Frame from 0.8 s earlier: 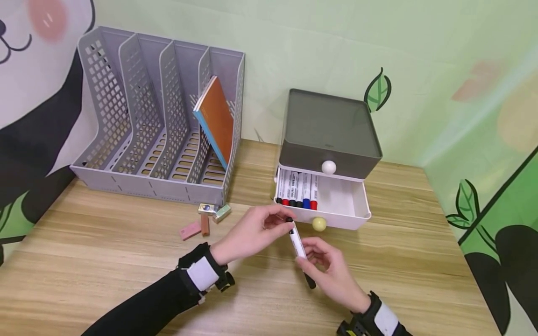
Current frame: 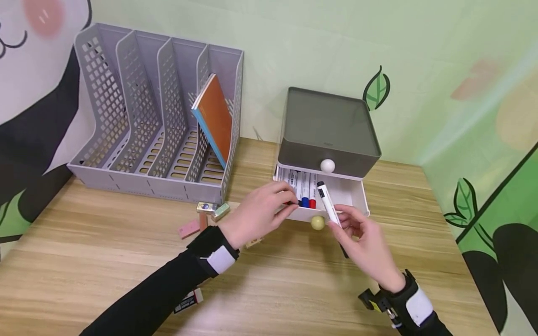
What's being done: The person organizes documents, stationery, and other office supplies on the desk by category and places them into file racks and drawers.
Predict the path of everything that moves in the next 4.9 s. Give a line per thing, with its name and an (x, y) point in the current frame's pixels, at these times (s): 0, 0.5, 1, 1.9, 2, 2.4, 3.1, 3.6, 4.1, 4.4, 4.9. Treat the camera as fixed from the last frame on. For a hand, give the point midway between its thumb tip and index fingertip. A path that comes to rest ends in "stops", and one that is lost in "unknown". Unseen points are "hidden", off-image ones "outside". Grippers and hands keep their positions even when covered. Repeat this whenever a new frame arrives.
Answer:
white marker with black cap: (332, 217) (334, 200) (334, 191) (320, 192) stops
left hand: (292, 204) (291, 205) (291, 205) (291, 204) (291, 204) (291, 205) (291, 205) (285, 200) (248, 195) (241, 200) (266, 207)
right hand: (322, 214) (328, 201) (329, 193) (314, 188) (314, 188) (314, 192) (313, 190) (315, 193) (318, 225) (313, 232) (310, 224)

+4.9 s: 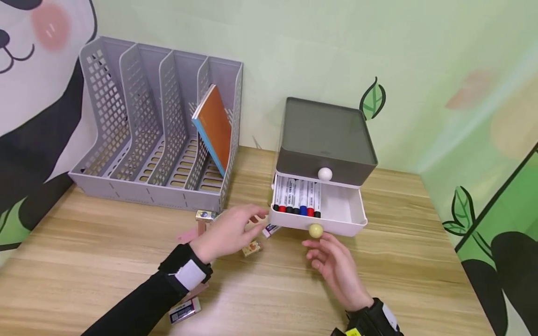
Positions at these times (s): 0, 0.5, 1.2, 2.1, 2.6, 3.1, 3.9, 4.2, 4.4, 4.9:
white drawer with yellow knob: (318, 209) (319, 204) (316, 192) (315, 188) stops
yellow-green drawer with dark knob: hidden hidden (307, 204) (307, 204) (307, 204) (308, 204) (310, 211) (310, 215) (310, 219) (310, 225)
left hand: (264, 214) (269, 207) (271, 199) (270, 192) (268, 196) (270, 194) (269, 200) (269, 210) (268, 217) (265, 231)
right hand: (309, 231) (309, 223) (311, 206) (306, 192) (309, 211) (297, 207) (297, 216) (298, 226) (298, 232) (297, 246)

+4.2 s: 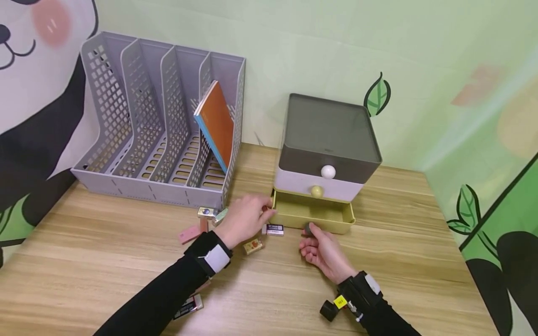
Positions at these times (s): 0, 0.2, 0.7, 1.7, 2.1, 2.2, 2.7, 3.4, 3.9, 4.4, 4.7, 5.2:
yellow-green drawer with dark knob: (313, 214) (313, 217) (313, 223) stops
small white eraser in dark blue sleeve: (273, 229) (273, 229) (273, 229) (273, 229) (273, 229) (273, 229) (262, 251) (259, 251) (258, 234) (273, 227) (276, 224) (287, 221)
left hand: (272, 208) (271, 215) (267, 229) (265, 231) (262, 230) (259, 230) (259, 243) (256, 247) (258, 229) (271, 219) stops
right hand: (300, 224) (300, 230) (299, 244) (295, 248) (293, 259) (293, 265) (288, 257) (290, 249) (290, 238) (282, 216) (280, 213) (284, 210)

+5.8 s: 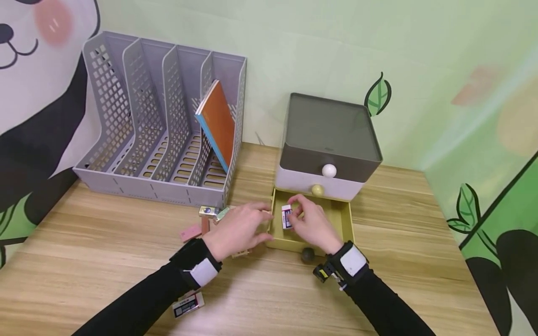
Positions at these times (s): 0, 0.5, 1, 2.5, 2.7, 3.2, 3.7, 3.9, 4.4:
small white eraser in dark blue sleeve: (287, 217) (286, 223) (276, 227) stops
left hand: (271, 224) (270, 226) (271, 226) (228, 244) (224, 248) (219, 249) (219, 265) (213, 268) (209, 265)
right hand: (284, 207) (282, 213) (275, 216) (249, 238) (247, 242) (250, 244) (249, 248) stops

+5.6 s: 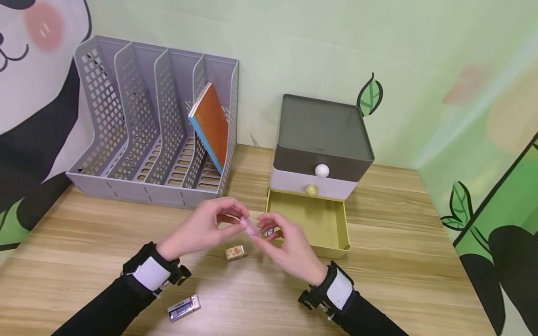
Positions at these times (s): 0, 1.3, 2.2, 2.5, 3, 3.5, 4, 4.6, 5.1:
pale pink eraser: (249, 227) (284, 213) (281, 225) (277, 229) stops
left hand: (246, 219) (267, 228) (266, 229) (266, 229) (253, 226) (226, 226) (231, 249) (233, 249) (226, 249)
right hand: (253, 225) (281, 214) (277, 215) (276, 219) (276, 215) (254, 234) (254, 241) (259, 240) (264, 240)

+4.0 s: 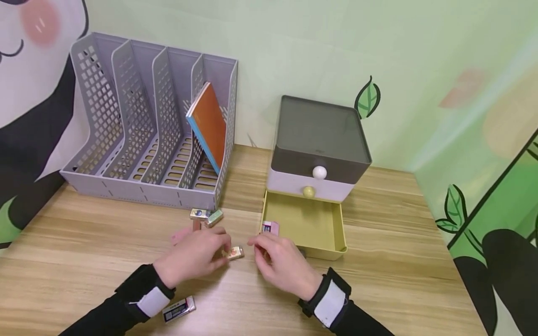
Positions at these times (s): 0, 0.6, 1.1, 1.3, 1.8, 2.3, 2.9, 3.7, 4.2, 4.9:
yellow eraser with orange print: (234, 253) (234, 253) (229, 256) (228, 254) (244, 235) (262, 221) (268, 222) (289, 221) (287, 229) (283, 232)
left hand: (227, 250) (229, 250) (223, 250) (222, 249) (235, 235) (252, 219) (261, 218) (264, 226) stops
right hand: (251, 242) (256, 241) (261, 241) (263, 239) (269, 229) (271, 211) (270, 215) (283, 214) (286, 219) (283, 223)

